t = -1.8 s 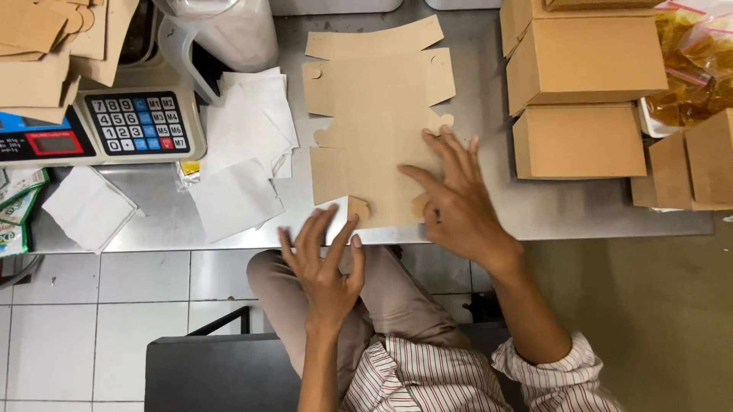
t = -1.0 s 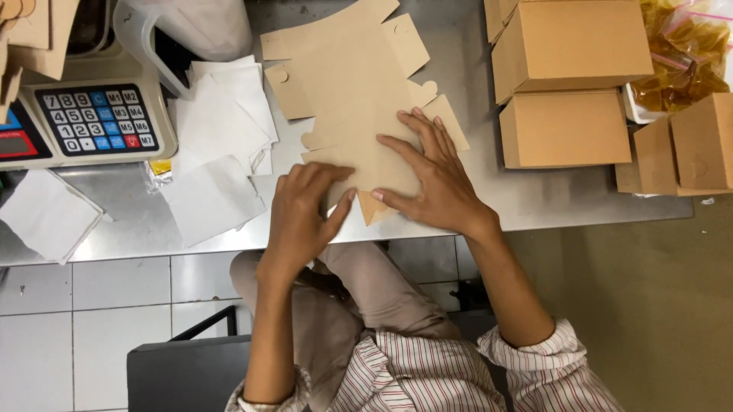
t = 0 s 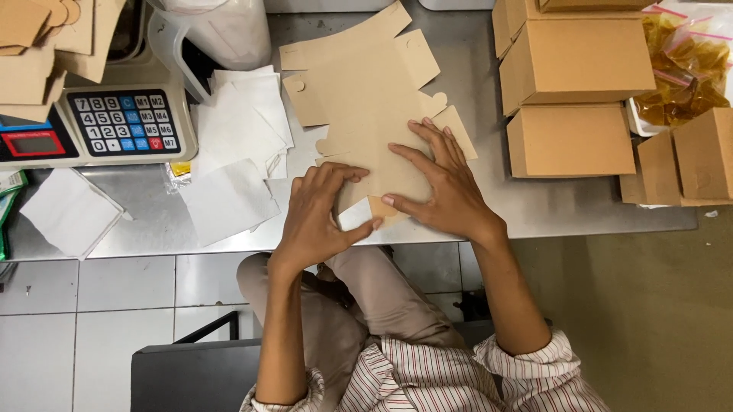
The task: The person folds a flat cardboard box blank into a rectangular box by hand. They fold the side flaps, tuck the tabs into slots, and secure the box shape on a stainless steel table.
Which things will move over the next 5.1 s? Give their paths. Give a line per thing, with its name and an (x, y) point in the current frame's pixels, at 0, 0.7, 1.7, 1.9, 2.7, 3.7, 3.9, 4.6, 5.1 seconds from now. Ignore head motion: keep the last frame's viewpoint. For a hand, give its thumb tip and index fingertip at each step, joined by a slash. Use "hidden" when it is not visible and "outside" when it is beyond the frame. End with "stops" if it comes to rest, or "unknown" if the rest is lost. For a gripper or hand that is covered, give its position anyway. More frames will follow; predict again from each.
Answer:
brown cardboard box blank: (373, 118) (373, 119) (385, 125) (387, 122) (392, 108) (389, 112) (389, 114) (383, 115) (381, 112)
left hand: (376, 225)/(370, 176) (376, 227)/(377, 188) (369, 196)/(359, 200) (360, 186)/(354, 196) (365, 186)/(365, 185) (455, 217)/(439, 172) (454, 217)/(439, 172) (453, 217)/(439, 175) (440, 216)/(423, 166)
right hand: (386, 201)/(388, 148) (390, 199)/(388, 153) (478, 188)/(447, 150) (463, 189)/(449, 148) (455, 172)/(465, 145) (451, 173)/(451, 142) (451, 170)/(450, 139) (446, 166)/(446, 136) (444, 163)/(438, 141)

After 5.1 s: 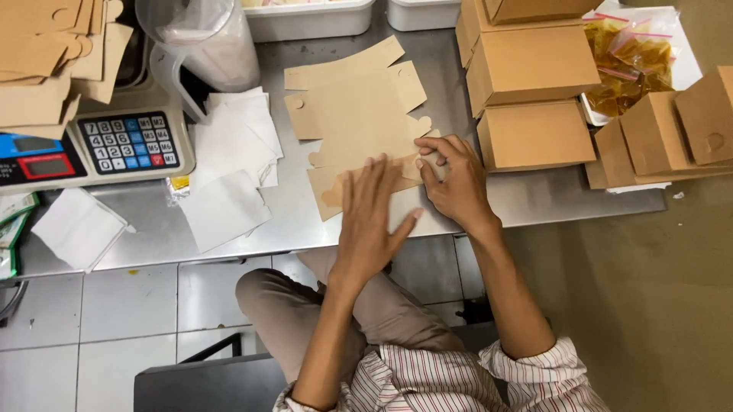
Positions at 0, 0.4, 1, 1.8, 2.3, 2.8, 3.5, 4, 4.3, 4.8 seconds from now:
brown cardboard box blank: (360, 120) (357, 125) (354, 126) (349, 127) (346, 124) (346, 125) (348, 125) (349, 126) (347, 130) (342, 142)
left hand: (420, 211)/(400, 166) (349, 231)/(320, 198) (348, 217)/(327, 196) (339, 211)/(321, 198) (342, 206)/(342, 203) (333, 190)/(318, 177) (338, 194)/(319, 177) (348, 215)/(327, 180) (347, 216)/(330, 186) (334, 219)/(341, 219)
right hand: (422, 164)/(415, 144) (422, 178)/(401, 146) (405, 194)/(362, 188) (407, 187)/(361, 187) (398, 181)/(359, 194) (397, 180)/(357, 196) (397, 178)/(357, 194) (401, 182)/(362, 177) (400, 179)/(386, 147) (422, 192)/(395, 157)

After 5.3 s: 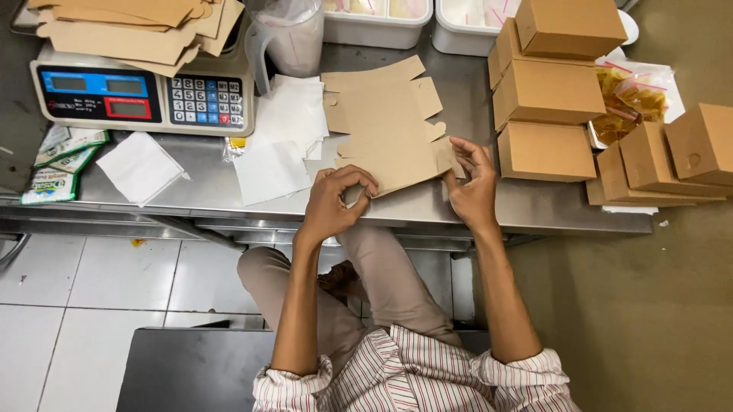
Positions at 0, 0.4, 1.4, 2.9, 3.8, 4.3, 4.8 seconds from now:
brown cardboard box blank: (386, 128) (395, 122) (425, 43) (397, 69) (400, 66) (405, 57) (405, 51)
left hand: (370, 197)/(375, 197) (394, 193)/(401, 181) (422, 73)/(427, 67) (428, 97)/(432, 97) (427, 102)/(434, 92) (412, 83)/(415, 77) (351, 95)/(356, 86)
right hand: (447, 170)/(451, 139) (440, 191)/(438, 168) (482, 30)/(482, 32) (439, 112)/(439, 101) (438, 101)/(432, 72) (491, 36)/(488, 18) (463, 53)/outside

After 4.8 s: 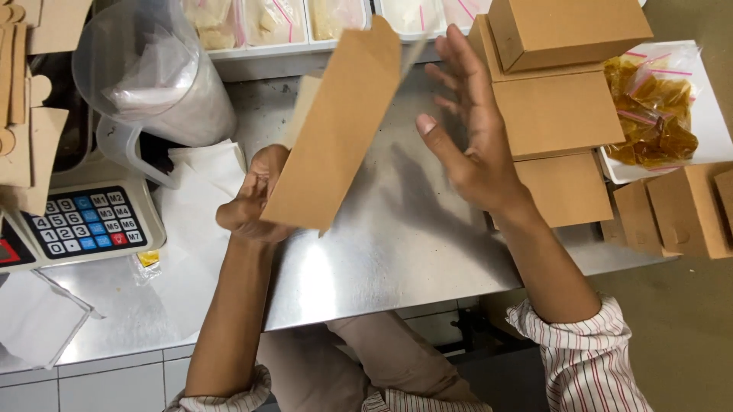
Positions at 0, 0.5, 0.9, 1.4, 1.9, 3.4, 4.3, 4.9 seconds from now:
brown cardboard box blank: (338, 126) (374, 154) (370, 213) (366, 211) (356, 211) (351, 204) (351, 180) (360, 163)
left hand: (272, 212)/(276, 193) (208, 223)/(232, 183) (306, 294)/(298, 282) (285, 315)/(288, 313) (329, 309)/(308, 328) (326, 302)/(310, 294) (320, 260)/(304, 254) (316, 265)/(309, 253)
right hand: (423, 121)/(452, 36) (423, 186)/(408, 180) (358, 276)/(351, 277) (354, 273)/(349, 283) (346, 292)/(347, 299) (339, 285)/(332, 291) (362, 216)/(349, 213) (350, 249)/(343, 250)

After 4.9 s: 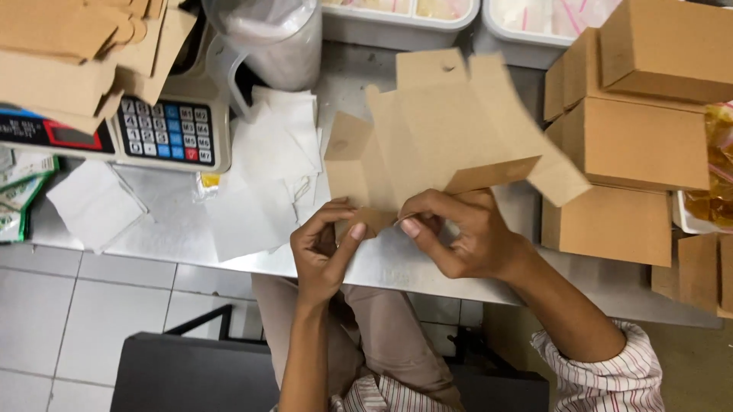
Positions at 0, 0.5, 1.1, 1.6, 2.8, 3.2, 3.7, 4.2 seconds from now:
brown cardboard box blank: (435, 137) (438, 138) (319, 110) (339, 179) (372, 159) (401, 155) (384, 116) (378, 122)
left hand: (362, 226)/(357, 213) (377, 234)/(372, 223) (387, 199)/(381, 191) (399, 205)/(391, 188) (393, 192)/(368, 162) (393, 165)/(381, 120) (428, 176)/(428, 170) (394, 145)/(398, 141)
right hand: (405, 216)/(397, 215) (396, 230)/(383, 228) (398, 201)/(407, 189) (408, 192)/(415, 184) (427, 236)/(442, 136) (410, 190)/(470, 98) (485, 144)/(479, 95) (429, 167)/(423, 151)

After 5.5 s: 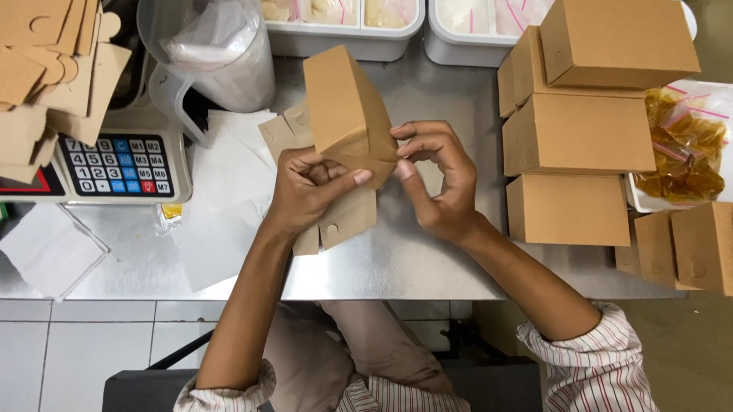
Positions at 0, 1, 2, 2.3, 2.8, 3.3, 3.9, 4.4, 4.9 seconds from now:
brown cardboard box blank: (341, 140) (351, 163) (358, 140) (350, 127) (331, 134) (329, 135) (329, 135) (331, 136) (323, 137)
left hand: (362, 181)/(357, 163) (340, 236)/(342, 236) (357, 149)/(358, 139) (365, 159)/(361, 152) (373, 178)/(363, 174) stops
right hand: (402, 161)/(403, 153) (412, 143)/(418, 102) (423, 144)/(415, 132) (412, 157)/(408, 149) (405, 164)/(397, 159) (400, 163)/(395, 159) (394, 166)/(391, 161) stops

